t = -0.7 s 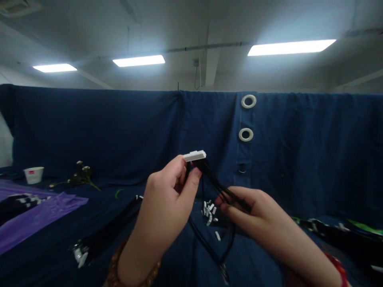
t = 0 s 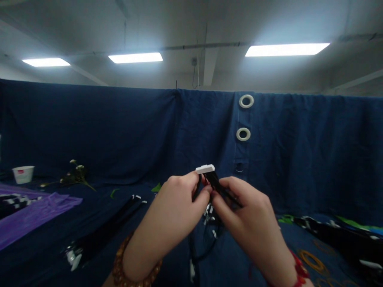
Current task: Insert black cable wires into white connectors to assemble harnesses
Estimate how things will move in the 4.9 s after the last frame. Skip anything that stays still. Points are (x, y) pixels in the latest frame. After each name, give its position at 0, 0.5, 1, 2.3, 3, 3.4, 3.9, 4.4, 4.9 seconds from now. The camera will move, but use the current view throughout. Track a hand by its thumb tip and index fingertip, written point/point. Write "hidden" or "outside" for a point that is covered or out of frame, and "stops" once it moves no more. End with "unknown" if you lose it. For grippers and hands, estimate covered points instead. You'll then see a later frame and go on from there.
black wire harness with white connectors: (212, 179) (215, 180) (211, 186) (204, 178) (214, 174) (218, 181) (227, 172) (245, 165) (238, 187)
left hand: (207, 187)/(205, 195) (207, 187)/(207, 197) (220, 200)/(214, 188) (208, 171)/(215, 174) (215, 182)/(226, 167) (214, 187)/(209, 163) (185, 164)/(175, 142) unknown
right hand: (215, 193)/(214, 194) (217, 190)/(217, 191) (210, 199)/(212, 200) (212, 191)/(215, 199) (199, 216)/(200, 194) (209, 202)/(209, 190) (242, 172)/(239, 176) (234, 170)/(219, 191) (232, 198)/(224, 253)

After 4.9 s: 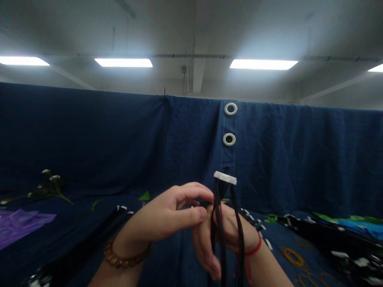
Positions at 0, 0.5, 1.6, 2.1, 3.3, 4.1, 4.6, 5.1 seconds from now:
black wire harness with white connectors: (221, 193) (209, 189) (185, 192) (177, 243) (204, 214) (219, 195) (188, 239) outside
left hand: (210, 212)/(227, 206) (211, 198)/(211, 205) (150, 161)/(154, 168) (179, 173)/(177, 183) (217, 192)/(215, 207) (220, 208)/(214, 223) unknown
right hand: (214, 204)/(208, 262) (197, 227)/(180, 226) (221, 195)/(202, 189) (214, 187)/(205, 190) (208, 185)/(208, 194) (226, 170)/(232, 186) (184, 208)/(182, 213) (176, 261)/(175, 270)

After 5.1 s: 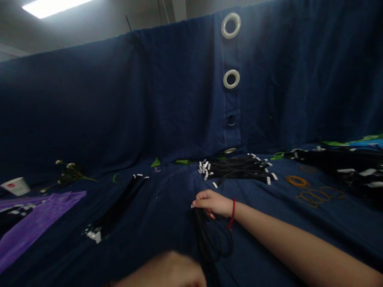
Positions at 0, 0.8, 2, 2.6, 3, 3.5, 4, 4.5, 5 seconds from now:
black wire harness with white connectors: (205, 233) (202, 222) (199, 220) (197, 217) (197, 216) (198, 216) (198, 219) (198, 218) (196, 223)
left hand: (197, 272)/(206, 267) (192, 193)/(192, 196) (201, 204)/(195, 204) (197, 200)/(200, 200) (197, 202)/(195, 194) (196, 206)/(195, 210) (199, 204)/(197, 202) (200, 205)/(196, 202) (197, 199)/(196, 202)
right hand: (191, 203)/(192, 208) (190, 203)/(189, 206) (194, 197)/(196, 204) (196, 194)/(197, 204) (198, 196)/(199, 201) (194, 199)/(195, 208) (195, 200)/(201, 208) (194, 205)/(201, 210) (193, 202)/(195, 204)

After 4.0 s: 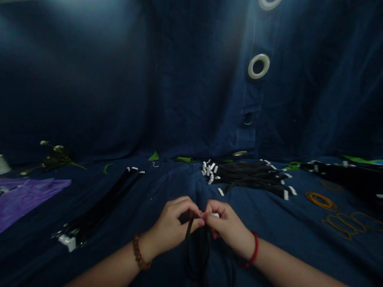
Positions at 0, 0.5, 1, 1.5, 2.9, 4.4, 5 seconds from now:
black wire harness with white connectors: (200, 238) (200, 236) (197, 241) (198, 249) (197, 238) (199, 233) (200, 236)
left hand: (204, 219)/(201, 216) (204, 219)/(199, 214) (200, 210)/(198, 212) (202, 217)/(199, 221) (203, 214)/(198, 221) (210, 222)/(200, 223) (206, 217)/(203, 212)
right hand: (198, 211)/(204, 221) (196, 217)/(205, 225) (195, 212)/(196, 214) (199, 219)/(203, 222) (204, 222)/(202, 224) (196, 218)/(202, 222) (200, 212)/(202, 218)

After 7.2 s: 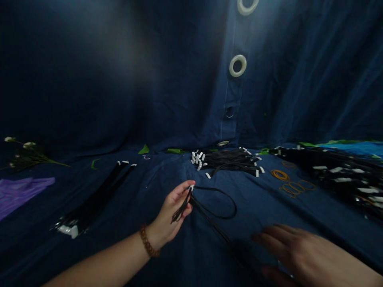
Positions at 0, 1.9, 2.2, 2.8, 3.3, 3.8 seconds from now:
black wire harness with white connectors: (197, 206) (186, 193) (186, 194) (191, 206) (190, 206) (193, 208)
left hand: (195, 195)/(194, 184) (180, 186)/(180, 176) (181, 187)/(181, 176) (188, 194)/(188, 182) (192, 199)/(188, 190) (193, 197)/(194, 192)

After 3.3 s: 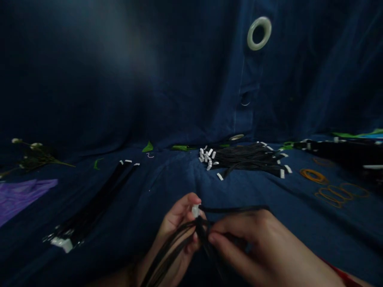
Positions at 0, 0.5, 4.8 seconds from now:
black wire harness with white connectors: (199, 227) (204, 229) (206, 232)
left hand: (201, 218)/(196, 201) (203, 216)/(203, 204) (209, 222)/(206, 205)
right hand: (216, 233)/(212, 255) (223, 233)/(215, 239) (240, 248)/(235, 266)

